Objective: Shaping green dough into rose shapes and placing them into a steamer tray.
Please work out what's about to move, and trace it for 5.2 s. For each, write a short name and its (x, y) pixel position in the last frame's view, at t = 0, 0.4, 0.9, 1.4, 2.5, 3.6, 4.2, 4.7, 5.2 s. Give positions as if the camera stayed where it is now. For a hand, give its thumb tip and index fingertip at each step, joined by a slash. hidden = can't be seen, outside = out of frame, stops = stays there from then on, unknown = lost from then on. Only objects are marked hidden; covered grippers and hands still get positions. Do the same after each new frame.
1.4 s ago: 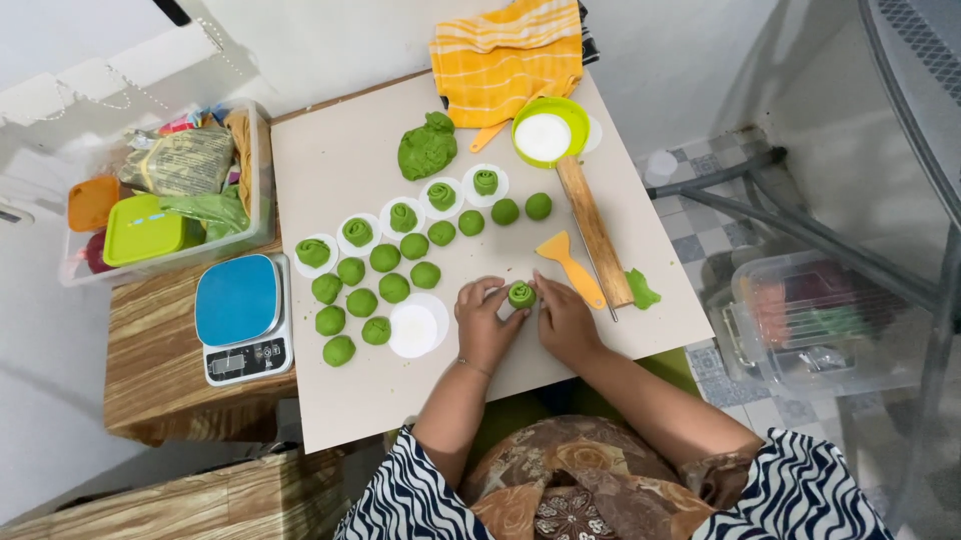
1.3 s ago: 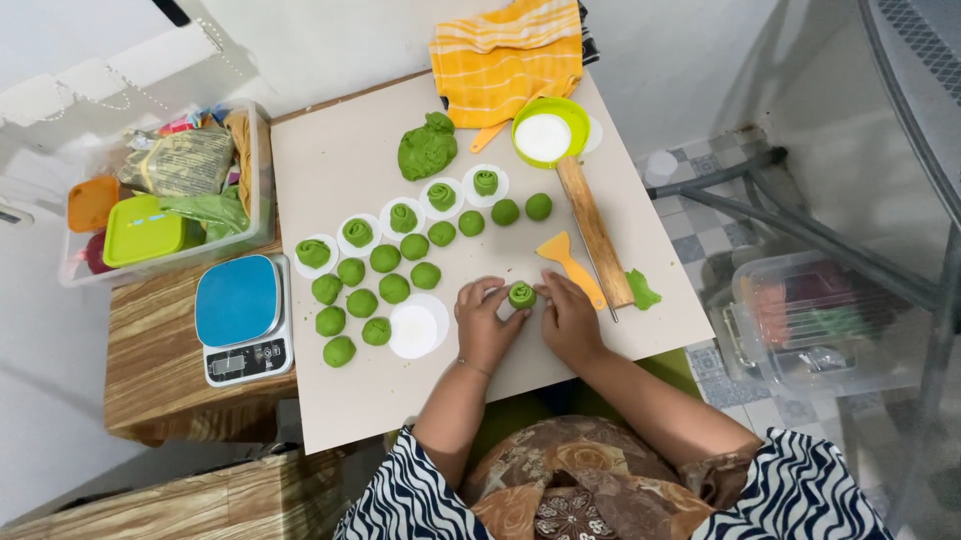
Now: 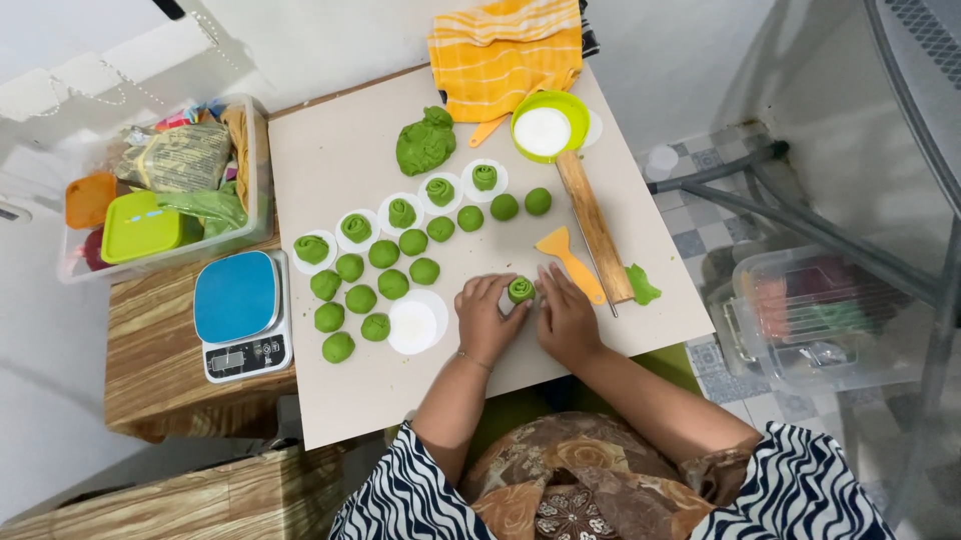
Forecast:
orange plastic scraper: (569, 260) (569, 260) (569, 260) (569, 260) (569, 260) (569, 260) (554, 259) (554, 269) (554, 274)
left hand: (526, 304)/(517, 278) (525, 309)/(512, 277) (528, 313)/(513, 277) (531, 310)/(509, 263) (528, 306)/(509, 268) (449, 332)/(434, 315) (440, 330)/(432, 315) (434, 334)/(432, 321) (434, 333)/(438, 326)
right hand: (548, 304)/(541, 271) (549, 302)/(541, 271) (553, 298)/(545, 267) (551, 301)/(538, 264) (552, 299)/(536, 267) (589, 292)/(586, 254) (570, 290)/(576, 276) (557, 287)/(563, 281) (558, 289)/(561, 285)

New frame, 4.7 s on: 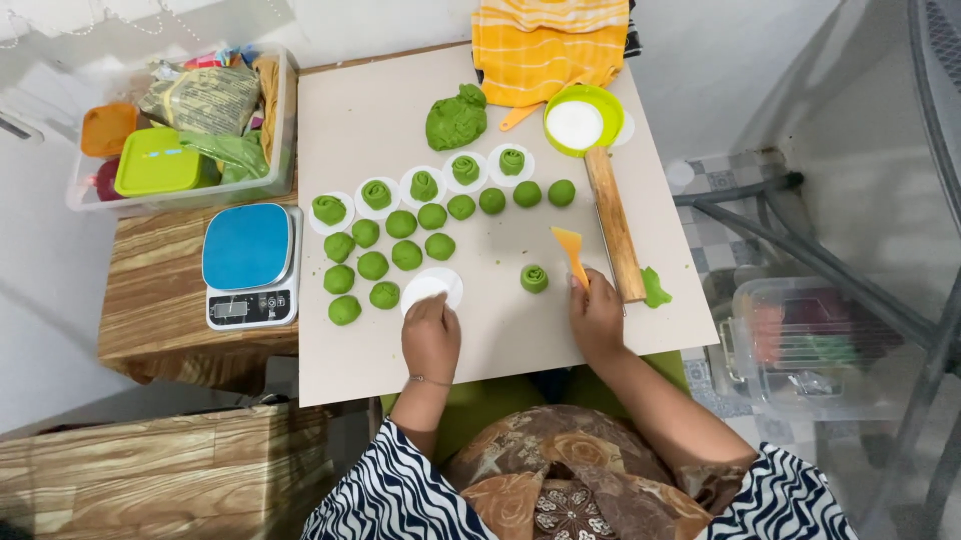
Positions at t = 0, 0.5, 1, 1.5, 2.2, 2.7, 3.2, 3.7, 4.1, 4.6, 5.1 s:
green dough rose: (533, 278) (533, 278) (533, 278) (533, 278) (534, 277) (532, 277) (533, 275) (533, 274) (531, 274) (521, 265) (494, 283)
orange plastic scraper: (575, 260) (574, 264) (587, 258) (580, 259) (586, 256) (610, 284) (578, 290) (580, 286) (575, 284) (566, 281) (536, 287)
round white paper liner: (429, 293) (439, 288) (496, 296) (507, 288) (525, 272) stops
left hand: (444, 309)/(445, 296) (444, 308)/(450, 302) (512, 313)/(519, 310) (514, 317)/(518, 310) (545, 293)/(524, 259) (541, 292)/(527, 265) (541, 287)/(527, 264) (537, 286)/(524, 263) (528, 289)/(513, 254) (520, 280)/(498, 247) (493, 296)/(476, 264)
right hand: (573, 278)/(580, 274) (575, 280)/(579, 277) (590, 280)/(588, 274) (585, 282)/(591, 267) (585, 285)/(586, 274) (622, 276)/(618, 287) (600, 283)/(589, 291) (605, 282)/(593, 286) (597, 279)/(585, 275) (592, 281)/(580, 274) (554, 279)/(542, 277)

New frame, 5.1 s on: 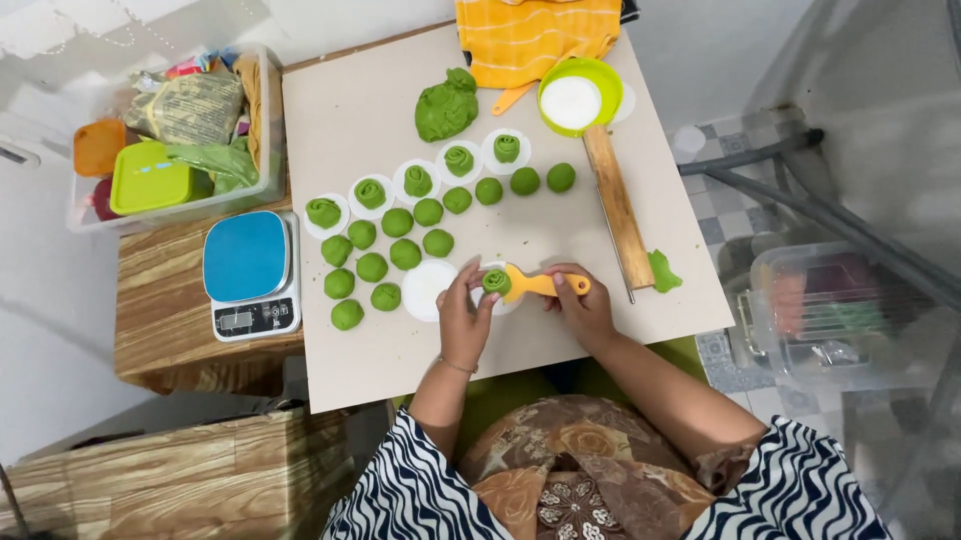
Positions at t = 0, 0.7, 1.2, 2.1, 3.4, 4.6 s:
green dough rose: (495, 282) (494, 282) (493, 285) (493, 284) (501, 314) (507, 309)
orange plastic scraper: (539, 283) (538, 286) (537, 288) (559, 261) stops
round white paper liner: (494, 293) (494, 293) (494, 293) (494, 293) (448, 351) (468, 347)
left hand: (496, 296)/(475, 263) (507, 295)/(483, 265) (505, 298)/(483, 265) (486, 309)/(479, 268) (478, 335)/(463, 316) (477, 308)/(469, 290)
right hand: (557, 274)/(545, 272) (555, 275)/(544, 276) (556, 277)/(543, 279) (528, 283)/(541, 251) (506, 331)/(491, 305) (504, 329)/(495, 300)

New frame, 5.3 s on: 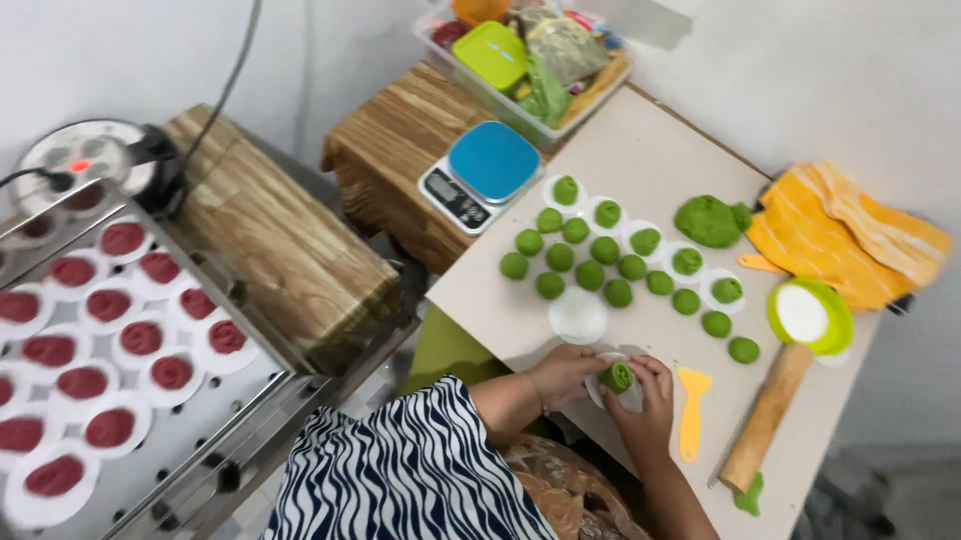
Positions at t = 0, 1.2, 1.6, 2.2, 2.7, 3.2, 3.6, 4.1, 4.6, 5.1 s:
green dough rose: (616, 376) (239, 365) (203, 390) (214, 395) stops
round white paper liner: (614, 384) (241, 373) (200, 398) (220, 398) stops
left hand: (613, 359)/(617, 364) (189, 372)/(201, 357) (170, 397)/(159, 382) (185, 398)/(158, 384) (344, 326)/(343, 297) (526, 277)/(530, 253) (542, 220)/(544, 213) (544, 191)/(547, 192) (554, 190)/(551, 191) (552, 183)/(554, 191)
right hand: (603, 387)/(624, 364) (266, 398)/(245, 365) (276, 387)/(261, 365) (288, 377)/(274, 361) (364, 335)/(353, 302) (567, 276)/(581, 255) (585, 231)/(604, 219) (558, 197)/(573, 168) (575, 195)/(576, 177) (573, 192)/(576, 179)

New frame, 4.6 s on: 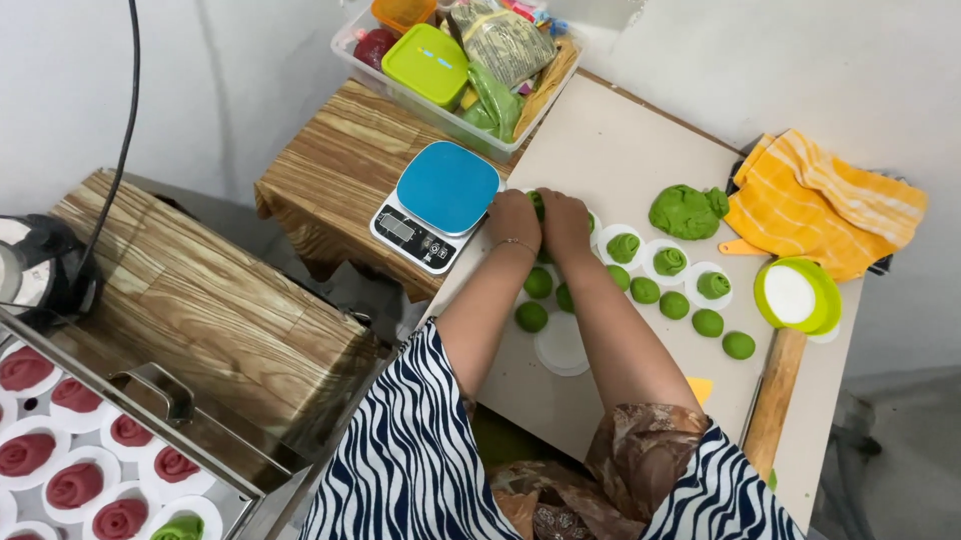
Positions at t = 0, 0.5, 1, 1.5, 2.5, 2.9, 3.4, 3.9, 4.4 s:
green dough rose on paper liner: (535, 204) (538, 203) (540, 192) (502, 274) outside outside outside outside outside
left hand: (518, 208)/(515, 209) (515, 202)/(519, 210) (526, 190)/(525, 183) (475, 263)/(487, 259) outside/(145, 536) outside outside outside (286, 485)/(274, 454)
right hand: (542, 212)/(540, 191) (540, 209)/(540, 194) (533, 203)/(549, 172) (495, 300)/(504, 250) outside/(196, 529) outside/(185, 528) (210, 525)/(197, 501) outside/(180, 522) (300, 483)/(275, 453)

